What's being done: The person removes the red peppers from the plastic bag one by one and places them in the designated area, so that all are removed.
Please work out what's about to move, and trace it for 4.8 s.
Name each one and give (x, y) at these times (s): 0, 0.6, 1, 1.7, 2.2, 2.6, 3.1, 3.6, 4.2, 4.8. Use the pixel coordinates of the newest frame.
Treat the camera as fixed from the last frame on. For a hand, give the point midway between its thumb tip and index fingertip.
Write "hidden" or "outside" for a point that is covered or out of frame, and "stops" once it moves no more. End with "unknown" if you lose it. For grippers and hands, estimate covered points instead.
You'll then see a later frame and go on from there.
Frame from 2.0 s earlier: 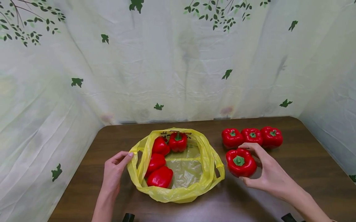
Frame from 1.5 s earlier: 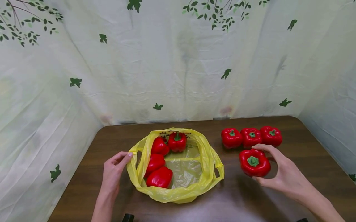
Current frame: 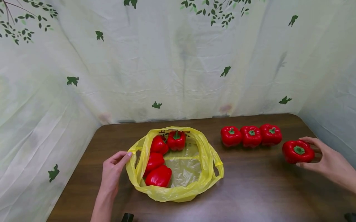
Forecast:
red bell pepper: (298, 152) (296, 143) (293, 139) (290, 135) stops
right hand: (291, 152) (293, 143) (290, 138) (286, 135) (290, 133) (294, 128) (277, 129) (252, 135) (220, 147) (188, 164)

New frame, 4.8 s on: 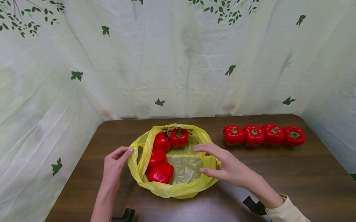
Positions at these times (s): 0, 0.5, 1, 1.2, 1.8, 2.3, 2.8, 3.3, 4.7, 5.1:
red bell pepper: (161, 173) (161, 173) (161, 173) (161, 173) (164, 174) (170, 169) (175, 164) (187, 159) (239, 156) (241, 156)
right hand: (192, 161) (171, 169) (160, 173) (158, 175) (158, 174) (165, 168) (169, 164) (183, 161) (234, 155) (235, 154)

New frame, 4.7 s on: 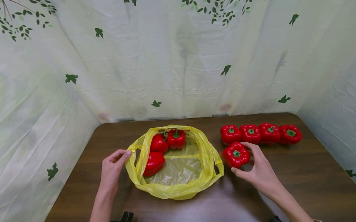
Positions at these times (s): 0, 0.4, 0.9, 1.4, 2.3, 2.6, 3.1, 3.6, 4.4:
red bell pepper: (176, 139) (176, 139) (176, 139) (176, 139) (176, 139) (176, 139) (176, 139) (174, 140) (173, 146)
right hand: (230, 155) (232, 153) (231, 149) (233, 147) (189, 149) (176, 147) (173, 144) (173, 143) (170, 145)

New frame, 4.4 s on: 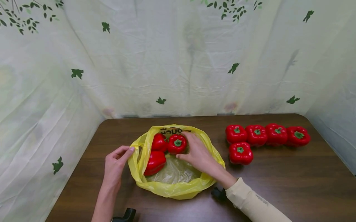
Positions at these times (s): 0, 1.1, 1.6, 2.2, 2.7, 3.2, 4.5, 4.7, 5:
red bell pepper: (177, 144) (179, 152) (186, 154) (206, 152) (232, 153) (262, 153) (268, 156) (265, 156) (263, 155)
right hand: (174, 144) (174, 153) (180, 155) (201, 154) (226, 155) (256, 153) (261, 153) (260, 155) (258, 154)

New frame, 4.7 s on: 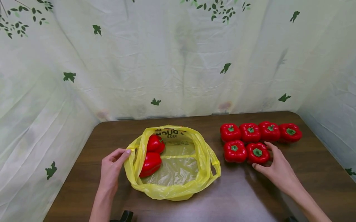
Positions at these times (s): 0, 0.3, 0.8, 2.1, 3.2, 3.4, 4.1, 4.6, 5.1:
red bell pepper: (151, 164) (151, 164) (151, 164) (151, 164) (151, 164) (151, 166) (155, 168) (161, 164) (170, 160)
right hand: (253, 153) (252, 152) (251, 146) (171, 161) (146, 162) (145, 163) (151, 164) (158, 163) (167, 161)

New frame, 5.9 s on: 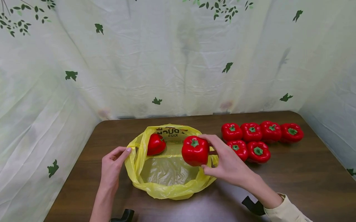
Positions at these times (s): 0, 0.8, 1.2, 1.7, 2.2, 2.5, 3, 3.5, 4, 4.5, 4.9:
red bell pepper: (195, 151) (238, 148) (263, 147) (285, 149) (287, 153) (284, 152) (281, 149) stops
right hand: (194, 152) (238, 150) (262, 149) (285, 153) (286, 155) (283, 154) (280, 151) (282, 151) (283, 144) (255, 145) (229, 151)

